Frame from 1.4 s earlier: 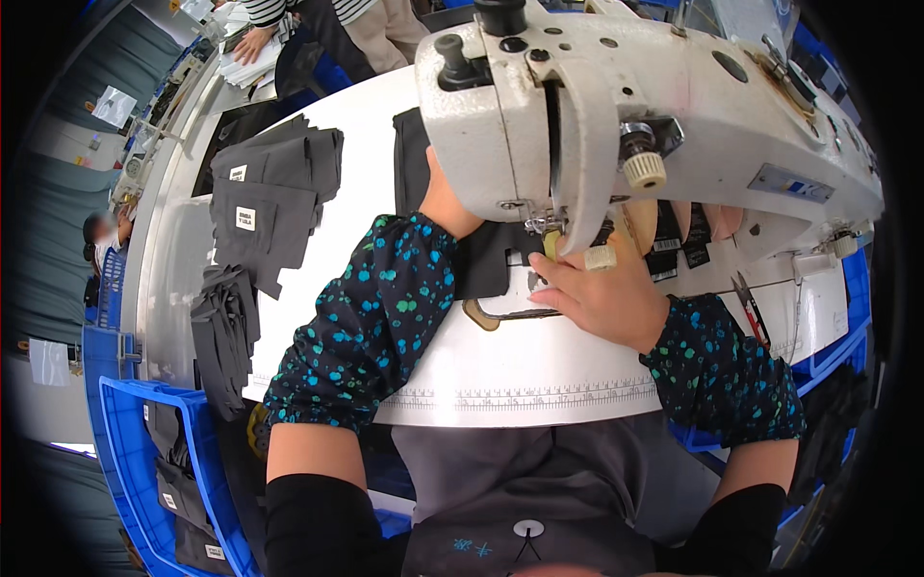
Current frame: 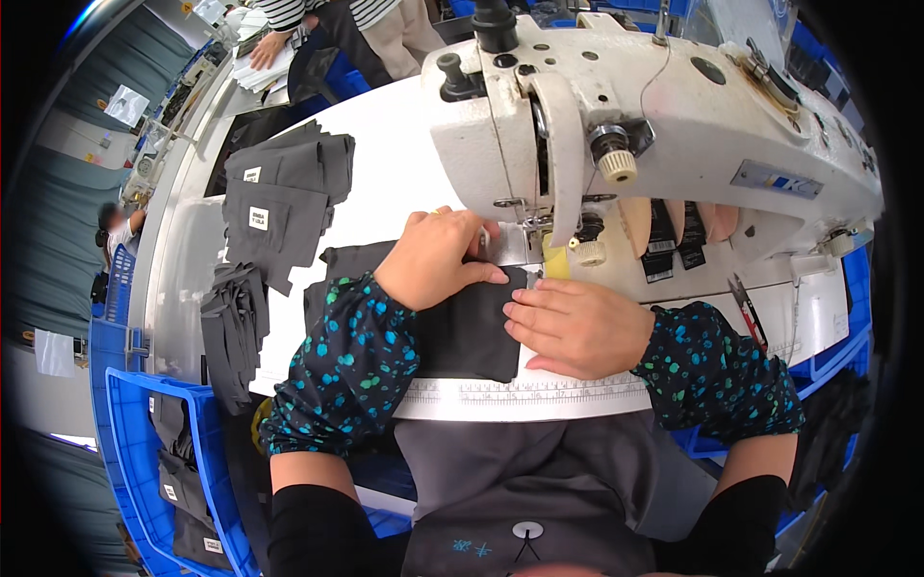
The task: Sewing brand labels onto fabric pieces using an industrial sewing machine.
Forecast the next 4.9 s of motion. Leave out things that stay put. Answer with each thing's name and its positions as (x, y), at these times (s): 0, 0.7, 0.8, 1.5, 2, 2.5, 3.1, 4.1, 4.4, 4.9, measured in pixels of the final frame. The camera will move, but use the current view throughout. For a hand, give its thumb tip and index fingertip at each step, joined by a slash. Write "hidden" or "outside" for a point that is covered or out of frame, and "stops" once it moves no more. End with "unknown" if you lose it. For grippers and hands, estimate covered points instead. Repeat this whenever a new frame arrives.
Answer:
dark gray fabric piece: (440, 320) (446, 314) (446, 315) (448, 299) (452, 292) (410, 278) (430, 272) (425, 240) stops
left hand: (501, 274)/(483, 243) (516, 261)/(504, 255) (516, 261)/(504, 255) (518, 246)/(517, 222) (519, 240)/(522, 208) (506, 332)/(515, 285) (507, 329)/(522, 316) (499, 302)/(521, 272) (497, 309)/(523, 273) (499, 302)/(522, 274)
right hand: (535, 368)/(517, 326) (548, 336)/(535, 318) (548, 336)/(536, 318) (550, 324)/(540, 307) (553, 311)/(544, 298) (551, 342)/(548, 332) (555, 337)/(552, 327) (573, 282)/(551, 269) (564, 297)/(544, 277) (563, 293)/(544, 273)

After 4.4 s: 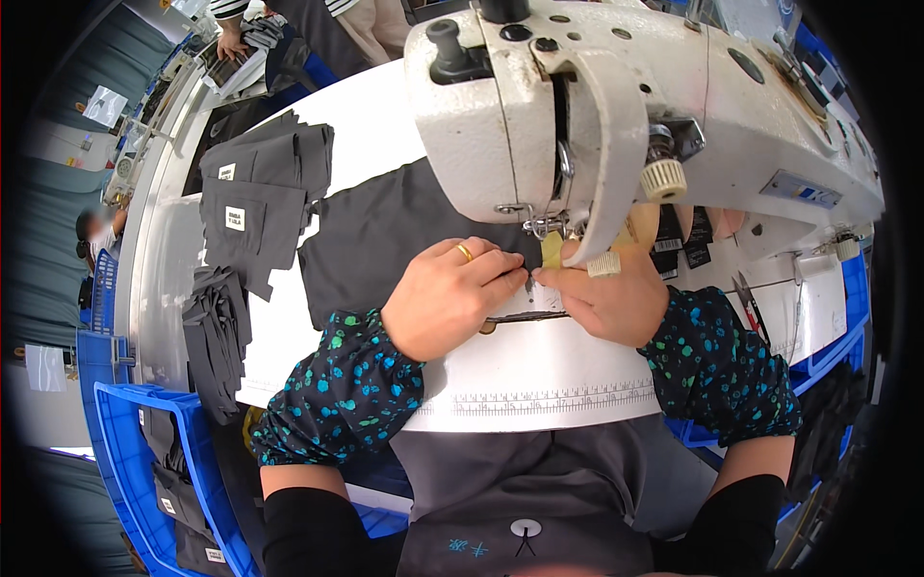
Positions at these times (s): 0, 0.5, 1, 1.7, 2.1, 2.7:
dark gray fabric piece: (409, 238) (411, 240) (407, 245) (399, 226) (395, 218) (391, 195)
left hand: (489, 310)/(517, 271) (491, 302)/(516, 273) (488, 303)/(523, 269) (491, 272)/(514, 246) (491, 254)/(507, 232) (451, 241)/(439, 239)
right hand: (560, 296)/(539, 275) (559, 291)/(539, 270) (554, 292)/(549, 279) (556, 273)/(567, 262) (554, 266)/(575, 255) (560, 261)/(564, 250)

